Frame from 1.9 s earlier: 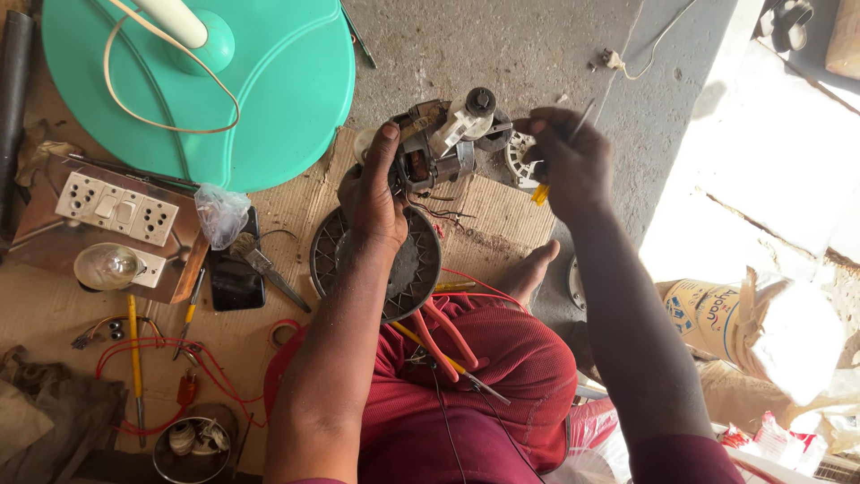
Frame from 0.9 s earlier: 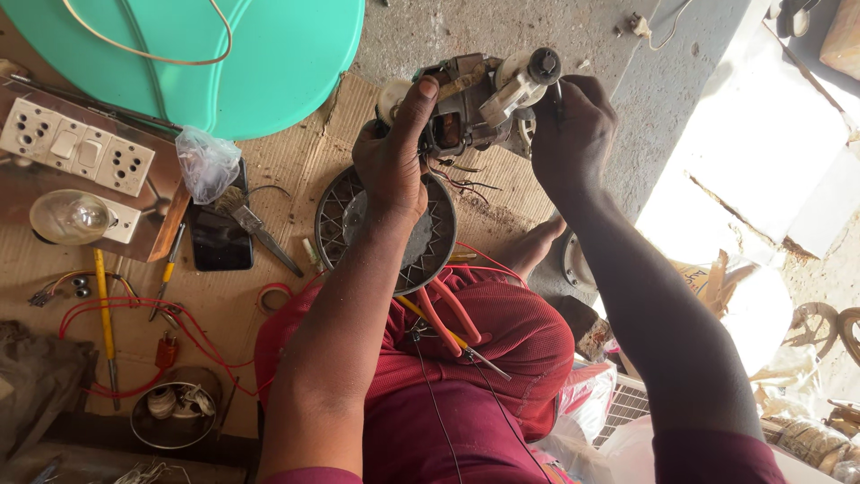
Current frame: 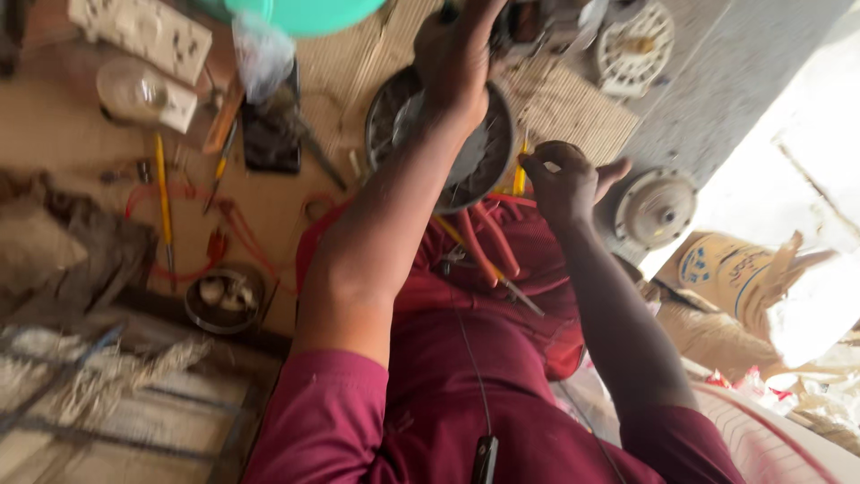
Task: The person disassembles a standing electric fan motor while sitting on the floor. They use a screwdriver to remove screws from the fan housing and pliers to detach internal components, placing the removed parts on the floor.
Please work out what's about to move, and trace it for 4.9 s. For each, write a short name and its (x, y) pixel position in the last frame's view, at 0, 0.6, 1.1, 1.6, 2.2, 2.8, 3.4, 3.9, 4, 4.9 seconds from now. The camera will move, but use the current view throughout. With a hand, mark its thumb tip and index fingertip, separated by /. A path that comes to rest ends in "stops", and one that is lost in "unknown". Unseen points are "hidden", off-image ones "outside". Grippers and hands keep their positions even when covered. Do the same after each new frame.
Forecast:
electric fan motor: (537, 24) (532, 21) (574, 12) (555, 15) stops
red-handled pliers: (484, 242) (488, 215) (757, 143) (650, 57) (656, 51) (648, 56) (646, 57) (658, 44) (652, 47) (644, 52)
left hand: outside/(490, 6) outside/(482, 10) outside/(518, 0) (519, 1)/outside outside (522, 0)/outside stops
right hand: (523, 170)/(533, 167) (491, 242)/(501, 219) (692, 220)/(742, 149) (601, 129)/(695, 26) (601, 119)/(698, 15) (600, 122)/(689, 23) (601, 119)/(688, 23) (606, 115)/(703, 18) (601, 117)/(694, 21) (597, 117)/(683, 23)

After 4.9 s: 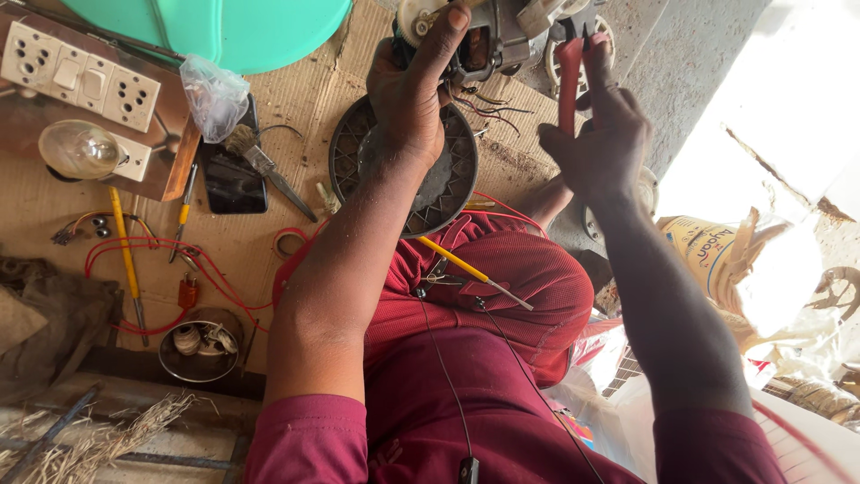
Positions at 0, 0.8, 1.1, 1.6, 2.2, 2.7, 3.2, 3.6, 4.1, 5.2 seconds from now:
electric fan motor: (486, 38) (478, 8) (443, 94) (404, 196) (386, 190) (391, 184) (401, 172) (408, 163) stops
red-handled pliers: (572, 70) (534, 169) (538, 175) stops
left hand: (450, 32)/(438, 21) (420, 1)/outside (393, 79)/(393, 67) (375, 183)/(362, 176) (357, 153)/(353, 154) (357, 143)/(351, 149) (374, 121)/(342, 145) (377, 106)/(337, 133) (382, 106)/(354, 142) (361, 202)/(342, 172)
right hand: (542, 127)/(608, 33) (521, 213)/(545, 166) (554, 186)/(556, 168) (461, 238)/(455, 228) (445, 248)/(452, 239) (453, 240)/(454, 226) (473, 212)/(468, 214) (509, 209)/(478, 225) (499, 215)/(477, 245) (485, 232)/(480, 228)

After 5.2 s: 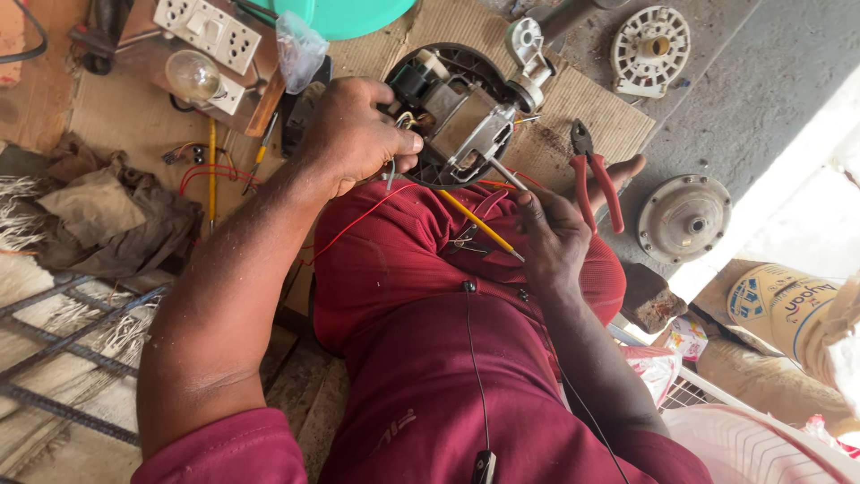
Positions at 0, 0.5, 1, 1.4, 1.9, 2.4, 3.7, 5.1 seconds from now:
electric fan motor: (460, 124) (466, 119) (466, 119) (466, 119) (466, 119) (464, 122) (473, 123) (487, 133)
round white slotted motor cover: (650, 50) (650, 50) (650, 50) (650, 50) (662, 50) (642, 74) (655, 94) (655, 94)
left hand: (415, 141)/(405, 116) (618, 225)/(584, 148) (623, 350)/(641, 255) (492, 196)/(429, 67) (503, 185)/(452, 66) (497, 162)/(451, 72) (485, 135)/(486, 55) (532, 98)/(532, 71)
right hand: (525, 200)/(521, 198) (561, 242)/(556, 138) (722, 94)/(733, 73) (645, 101)/(662, 94) (646, 88)/(668, 59) (628, 101)/(653, 79) (499, 208)/(508, 156) (597, 184)/(590, 174)

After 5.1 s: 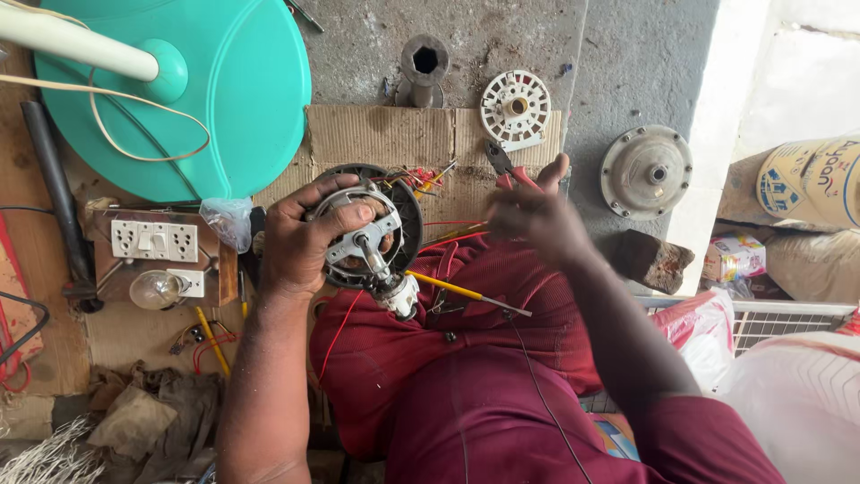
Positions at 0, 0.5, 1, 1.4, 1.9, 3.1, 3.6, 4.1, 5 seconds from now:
round white slotted motor cover: (516, 109) (512, 114) (516, 121) (526, 151) (512, 165) (428, 138) (435, 141) (465, 147) outside
left hand: (361, 213)/(358, 183) (360, 220)/(361, 185) (351, 200)/(359, 177) (349, 221)/(355, 192) (378, 241)/(366, 205) (379, 220)/(361, 198) (388, 199)/(361, 185) (367, 178)/(351, 182) (384, 216)/(363, 216)
right hand: (497, 214)/(491, 203) (510, 124)/(513, 107) (532, 112)/(531, 90) (554, 146)/(533, 124) (543, 158)/(521, 144) (450, 126)/(419, 134) (451, 130)/(426, 134) (492, 139)/(459, 141) (462, 40)/outside

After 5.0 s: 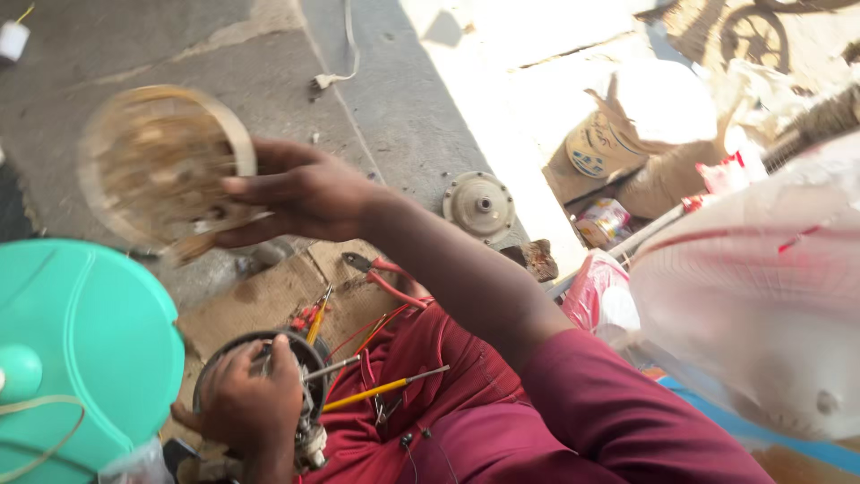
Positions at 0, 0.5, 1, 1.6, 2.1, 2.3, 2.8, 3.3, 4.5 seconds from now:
electric fan motor: (275, 397) (283, 397) (297, 388) (272, 359) (274, 343) stops
round white slotted motor cover: (168, 172) outside hidden hidden hidden hidden hidden hidden hidden
dirty brown cloth rag: outside outside outside outside outside outside outside outside (375, 157)
left hand: (282, 342)/(265, 354) (283, 349)/(268, 357) (280, 344)/(267, 352) (235, 345)/(226, 353) outside outside outside outside (347, 282)/(279, 261)
right hand: (240, 187)/(208, 158) (1, 81)/outside (124, 211)/(110, 193) (410, 257)/(409, 251) (302, 383)/(263, 335) (324, 325)/(303, 286) (395, 249)/(388, 241) (448, 250)/(443, 234) (412, 116)/(385, 120)

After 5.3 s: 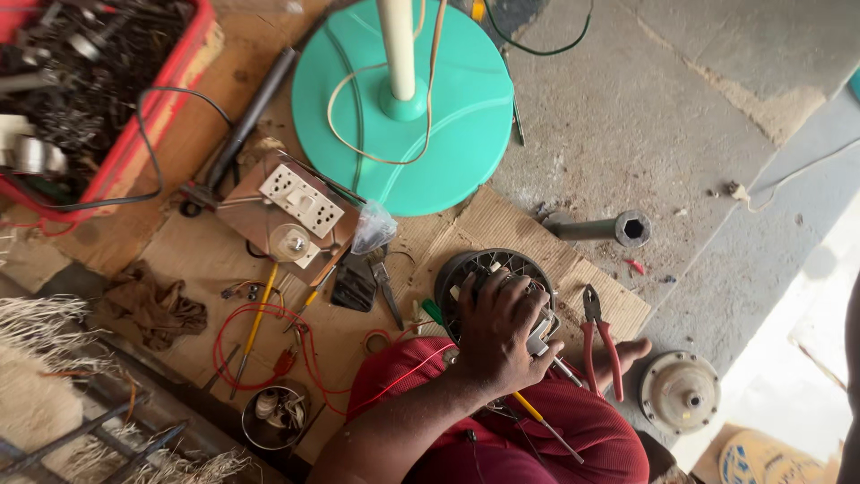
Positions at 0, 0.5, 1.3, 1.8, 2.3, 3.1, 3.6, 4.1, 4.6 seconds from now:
electric fan motor: (517, 320) (520, 328) (504, 326) (499, 327) (501, 321) (497, 321) (502, 320) stops
short yellow-handled screwdriver: (548, 303) (548, 303) (548, 303) (548, 303) (548, 303) (559, 317) (571, 300) (603, 305) (636, 302)
flanged metal pipe stand: (598, 229) (598, 229) (755, 353) (743, 351) (746, 337) stops
left hand: (554, 347)/(539, 295) (563, 347)/(552, 295) (561, 336)/(546, 295) stops
right hand: (680, 96)/(694, 74) (588, 231)/(606, 192) (800, 348)/(796, 362) (808, 346)/(787, 356) (625, 327)/(622, 324) (541, 321)/(543, 311) (549, 304)/(555, 302) (576, 293)/(578, 291) (617, 287)/(612, 279)

